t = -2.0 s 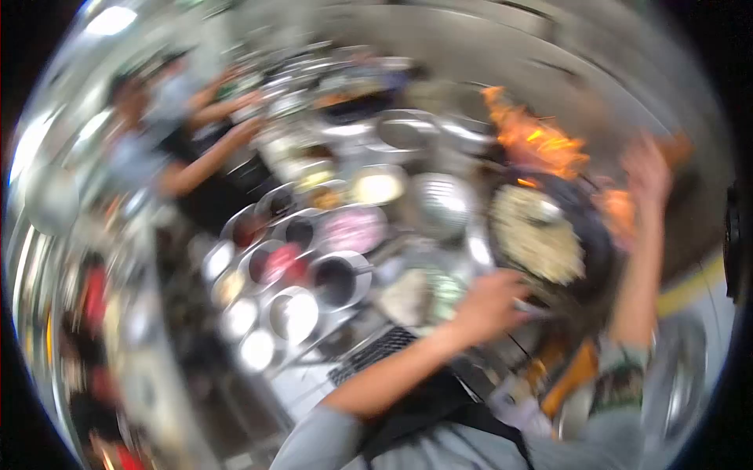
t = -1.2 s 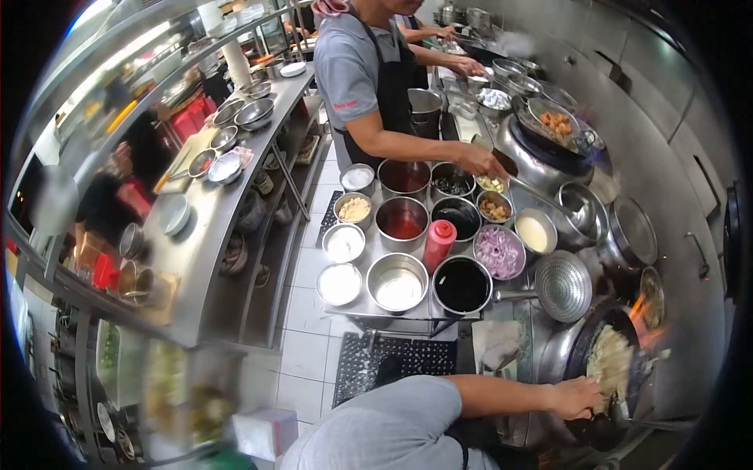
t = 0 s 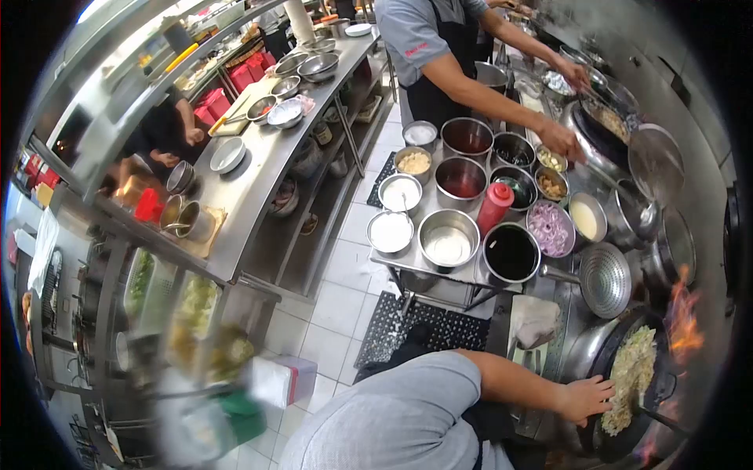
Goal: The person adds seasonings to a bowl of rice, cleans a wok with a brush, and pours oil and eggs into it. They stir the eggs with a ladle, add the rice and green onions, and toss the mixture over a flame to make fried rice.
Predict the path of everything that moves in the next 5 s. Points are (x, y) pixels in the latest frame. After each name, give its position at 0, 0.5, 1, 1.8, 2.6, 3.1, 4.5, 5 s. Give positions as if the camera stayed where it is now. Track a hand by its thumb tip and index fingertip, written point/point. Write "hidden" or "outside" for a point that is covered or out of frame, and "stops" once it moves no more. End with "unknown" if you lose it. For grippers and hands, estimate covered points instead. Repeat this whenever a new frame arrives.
black wok: (633, 383) (625, 383) (640, 387) (641, 396) (635, 390) stops
metal ladle with wooden handle: (661, 419) (649, 442) (673, 417) (675, 413) (675, 422) (667, 426) hidden (679, 417)
left hand: (587, 422)/(613, 405) (598, 437)/(603, 426) (588, 419)/(587, 409) (602, 416)/(610, 407) (590, 412)/(593, 405) (605, 403)/(610, 396) (596, 409)/(599, 402) (609, 409)/(621, 402)

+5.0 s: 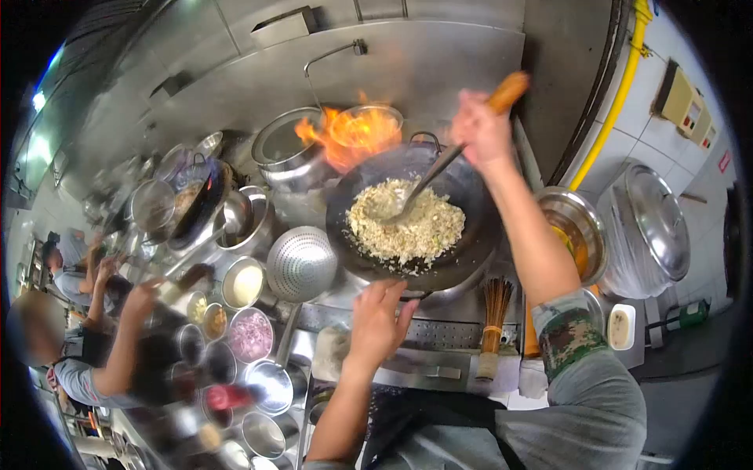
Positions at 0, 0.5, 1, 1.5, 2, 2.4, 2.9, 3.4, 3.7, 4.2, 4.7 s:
black wok: (412, 217) (415, 219) (416, 241) (418, 219) (418, 219) (418, 219) (412, 212) (420, 241) (417, 223) (414, 215) (410, 232)
metal ladle with wooden handle: (441, 163) (447, 196) (433, 198) (443, 167) (454, 203) (438, 288) (479, 266) (491, 261) (488, 278) (467, 264) (488, 257)
grey-white cloth: (332, 351) (332, 351) (332, 351) (334, 350) (335, 349) (380, 316) (411, 289) (408, 351) (404, 308) (399, 297) (400, 331)
left hand: (412, 305)/(405, 288) (420, 331)/(409, 330) (403, 351)/(394, 349) (365, 328)/(347, 305) (339, 361)/(328, 353) (353, 299)/(374, 304) (403, 281)/(410, 280) (404, 333)/(414, 327) (396, 301)/(411, 300) (392, 280)/(406, 282) (394, 306)/(408, 304)
right hand: (461, 86)/(473, 107) (454, 98)/(469, 122) (448, 101)/(468, 131) (444, 88)/(461, 110) (487, 147)/(498, 168) (476, 303)/(454, 308) (524, 303)/(517, 273) (535, 304)/(530, 276) (547, 319)/(536, 292) (495, 291)/(485, 280) (543, 302)/(533, 279)

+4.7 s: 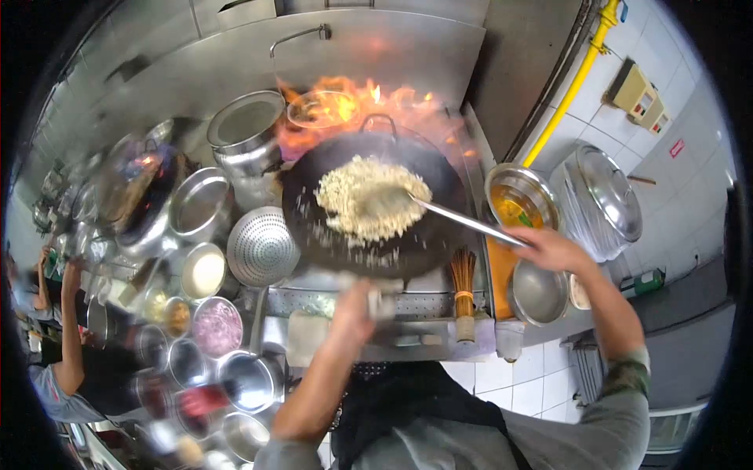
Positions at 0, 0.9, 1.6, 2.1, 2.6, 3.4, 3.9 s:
black wok: (375, 204) (376, 192) (379, 196) (378, 195) (381, 218) (374, 211) (339, 232)
metal ladle with wooden handle: (459, 219) (444, 221) (454, 221) (480, 192) (466, 232) (467, 206) (447, 259)
grey-white cloth: (376, 301) (376, 267) (390, 279) (381, 270) (391, 301) (381, 320) (361, 363)
left hand: (370, 273)/(383, 270) (370, 249)/(379, 249) (383, 270)/(395, 269) (371, 249)/(382, 248) (382, 278)/(394, 274) (380, 313)/(389, 308) (359, 346)/(364, 335)
right hand: (515, 256)/(503, 237) (470, 232)/(462, 229) (512, 247)/(499, 226) (516, 231)/(502, 220) (531, 243)/(510, 221) (521, 261)/(512, 234) (476, 280)/(469, 277)

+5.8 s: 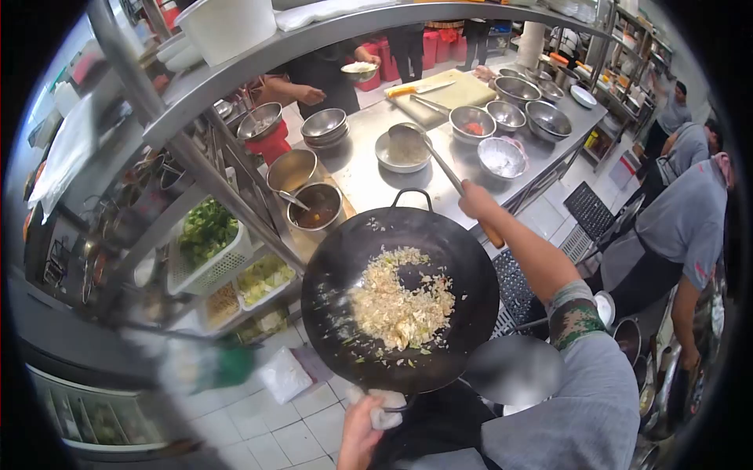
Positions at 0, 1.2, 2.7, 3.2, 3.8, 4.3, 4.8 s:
black wok: (400, 298) (398, 260) (486, 188) (459, 158) (465, 178) (509, 152) (519, 137)
metal ladle with wooden handle: (445, 168) (483, 205) (523, 140) (499, 173) (503, 195) (549, 121) (566, 121)
grey-white cloth: (384, 408) (461, 351) (493, 261) (488, 211) (499, 232) (517, 203) (516, 175)
left hand: (356, 396)/(360, 390) (460, 341)/(438, 334) (485, 251)/(488, 253) (491, 223)/(491, 223) (500, 230)/(483, 229) (514, 195)/(512, 195) (516, 168)/(516, 171)
right hand: (445, 188)/(445, 182) (524, 242)/(521, 236) (540, 169)/(542, 163) (542, 196)/(537, 193) (524, 208)/(524, 208) (556, 145)/(557, 143) (566, 143)/(566, 143)

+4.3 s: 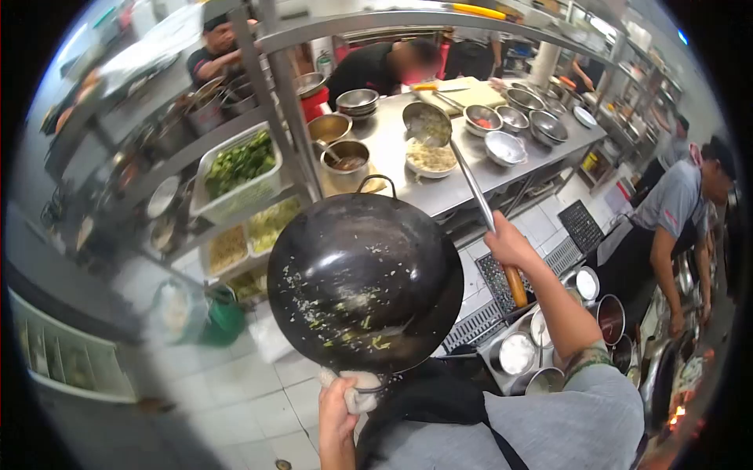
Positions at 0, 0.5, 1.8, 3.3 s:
black wok: (365, 282) (401, 237) outside hidden
metal ladle with wooden handle: (473, 186) (511, 181) hidden hidden
grey-white cloth: (356, 391) (370, 332) outside outside
left hand: (350, 379)/(354, 373) (371, 319)/(376, 318) outside outside
right hand: (486, 237)/(490, 231) (506, 234)/(509, 232) unknown

